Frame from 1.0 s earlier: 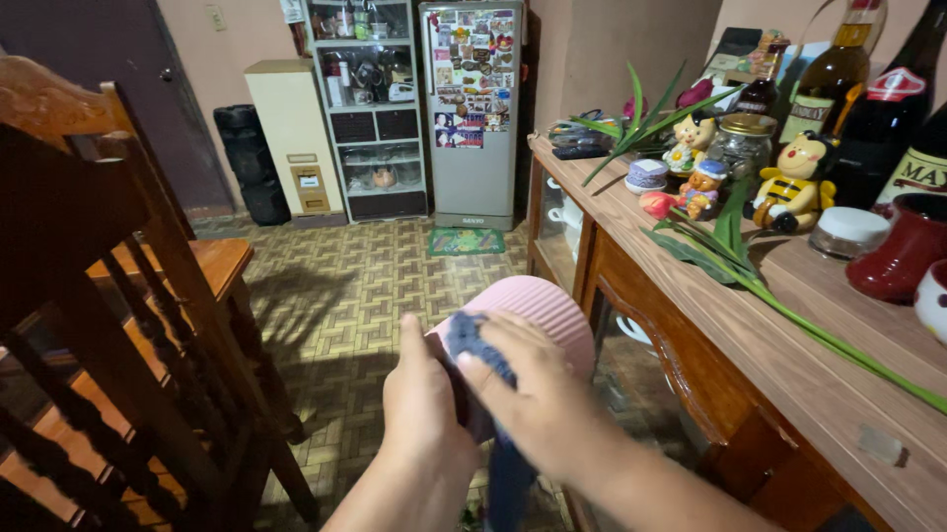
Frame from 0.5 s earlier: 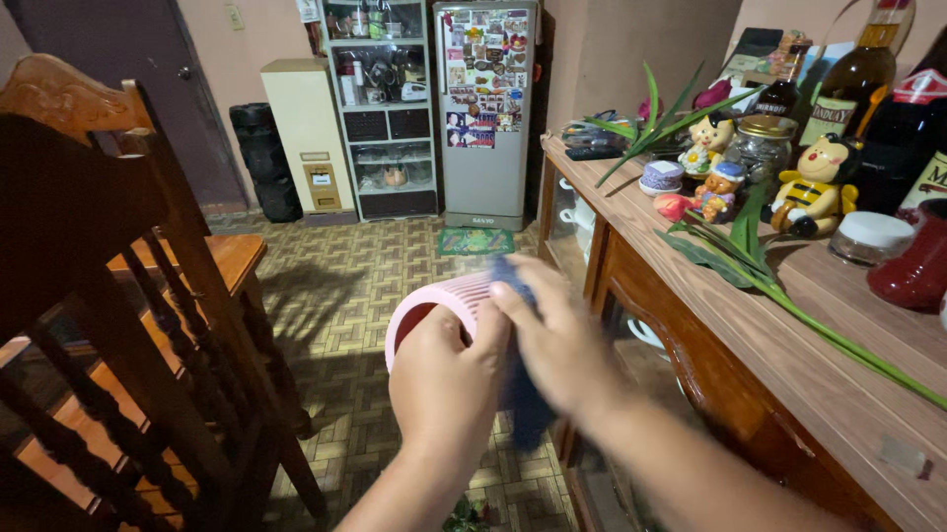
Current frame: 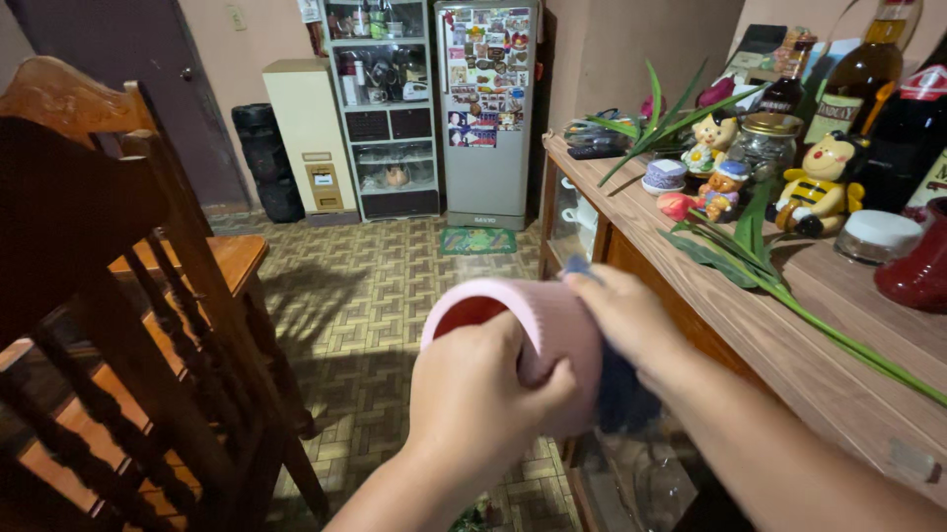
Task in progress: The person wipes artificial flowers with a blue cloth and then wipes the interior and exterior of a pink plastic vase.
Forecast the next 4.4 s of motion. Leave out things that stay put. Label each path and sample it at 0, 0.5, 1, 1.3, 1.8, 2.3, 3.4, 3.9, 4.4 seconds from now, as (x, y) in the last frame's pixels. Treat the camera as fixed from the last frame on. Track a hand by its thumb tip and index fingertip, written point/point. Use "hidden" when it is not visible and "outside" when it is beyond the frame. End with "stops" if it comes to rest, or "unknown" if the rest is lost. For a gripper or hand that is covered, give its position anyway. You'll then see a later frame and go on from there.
pink ribbed plastic vase: (539, 340) (555, 377) (532, 340) (503, 345) (460, 295) (507, 270) (460, 226) (552, 318) (490, 280)
blue cloth: (618, 381) (611, 370) (672, 329) (619, 275) (539, 263) (655, 227) (590, 278) (666, 158) (588, 268)
left hand: (563, 368)/(516, 372) (559, 392)/(516, 384) (409, 286)/(436, 317) (365, 274)/(390, 295) (366, 261)/(389, 266) (382, 284)/(410, 293) (341, 253)/(369, 260) (389, 241)/(417, 270) (363, 226)/(389, 256)
right hand: (573, 275)/(559, 283) (566, 310)/(540, 302) (618, 228)/(584, 246) (577, 235)/(555, 223) (487, 300)/(481, 223) (644, 190)/(602, 179) (570, 297)/(545, 206) (663, 156)/(603, 160) (562, 288)/(555, 230)

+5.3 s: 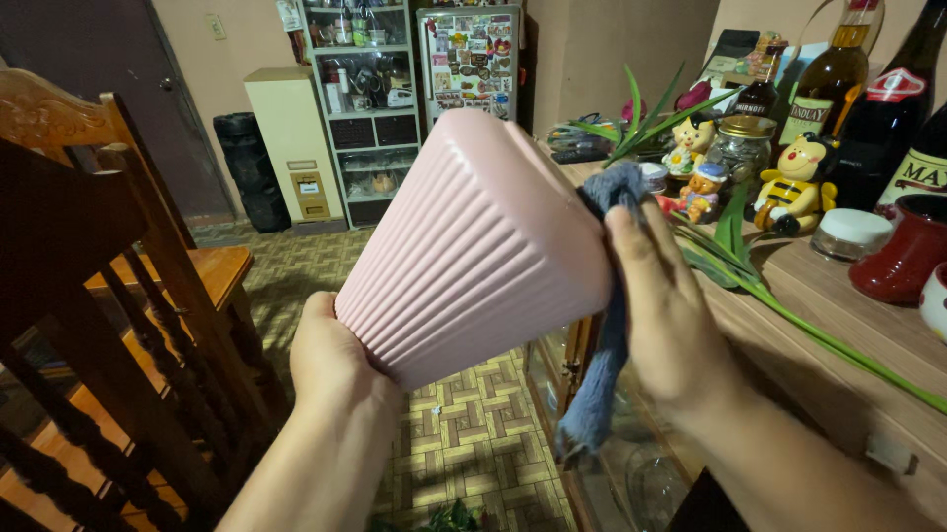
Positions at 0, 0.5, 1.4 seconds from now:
pink ribbed plastic vase: (466, 251) (496, 279) (473, 227)
blue cloth: (610, 288) (620, 253) (624, 245)
left hand: (335, 293)/(366, 285) (336, 264)/(374, 291) (363, 310)/(403, 290)
right hand: (630, 217)/(598, 223) (610, 171)/(579, 165) (634, 178)/(599, 195)

